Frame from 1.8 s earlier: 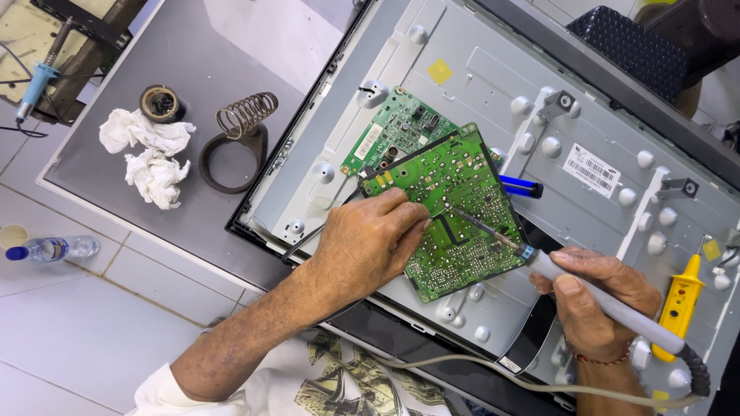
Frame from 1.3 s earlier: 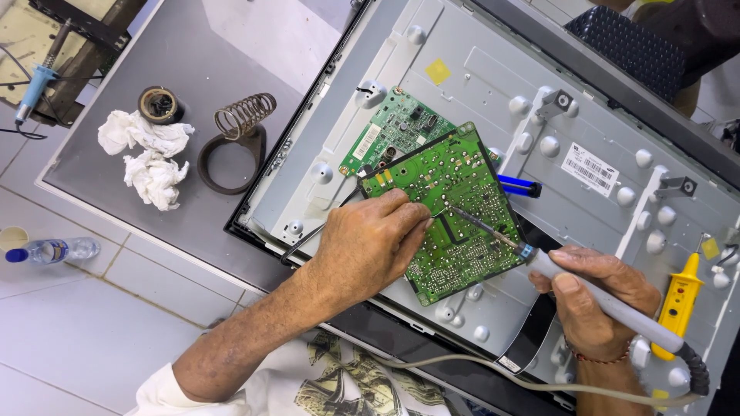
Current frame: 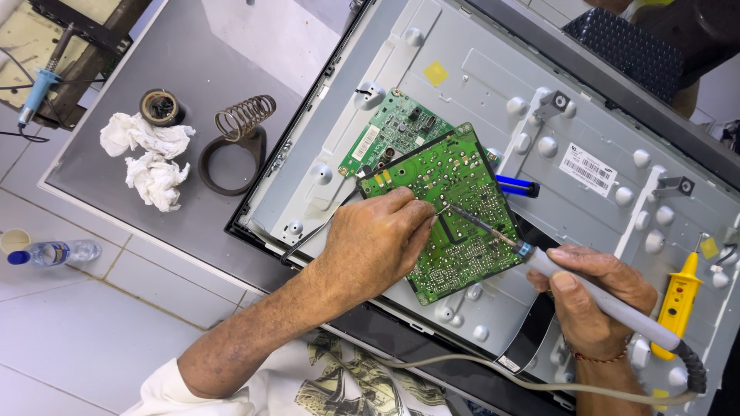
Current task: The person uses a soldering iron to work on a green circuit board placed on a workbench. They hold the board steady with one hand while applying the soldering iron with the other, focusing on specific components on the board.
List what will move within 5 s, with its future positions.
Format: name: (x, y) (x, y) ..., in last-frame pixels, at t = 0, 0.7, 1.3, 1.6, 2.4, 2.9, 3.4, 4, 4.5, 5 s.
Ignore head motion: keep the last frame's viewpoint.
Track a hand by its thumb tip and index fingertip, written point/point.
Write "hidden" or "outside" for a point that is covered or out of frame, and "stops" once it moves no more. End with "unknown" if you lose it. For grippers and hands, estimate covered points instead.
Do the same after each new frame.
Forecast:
grey-handled soldering iron: (576, 283) (575, 282) (576, 283) (576, 283) (576, 282) (572, 297) stops
right hand: (558, 276)/(559, 258) (557, 274)/(559, 258) (556, 275)/(557, 256) (557, 275)/(558, 257) (556, 276)/(557, 257) (541, 290)/(551, 267) (545, 293)/(556, 270) (543, 286)/(551, 263) stops

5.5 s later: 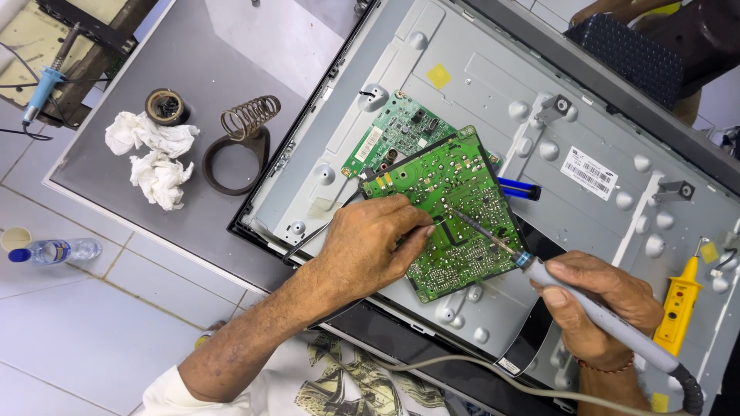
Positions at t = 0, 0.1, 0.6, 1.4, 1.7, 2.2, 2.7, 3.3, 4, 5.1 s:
grey-handled soldering iron: (573, 298) (574, 298) (574, 297) (585, 289) (586, 289) (586, 285) (588, 290) (599, 300) (616, 305) (556, 293)
short piece of solder wire: (441, 222) (441, 222) (439, 222) (441, 228) (499, 319) hidden hidden hidden hidden hidden
left hand: (427, 230)/(428, 226) (428, 229)/(427, 226) (428, 229)/(428, 226) (431, 236)/(430, 233) (488, 321)/(491, 324) unknown
right hand: (547, 289)/(554, 266) (546, 290)/(554, 267) (548, 290)/(555, 266) (569, 284)/(571, 264) (569, 281)/(571, 260) (569, 279)/(572, 257) (571, 285)/(573, 262) (576, 290)/(578, 268) (594, 292)/(590, 271) (572, 295)/(559, 288)

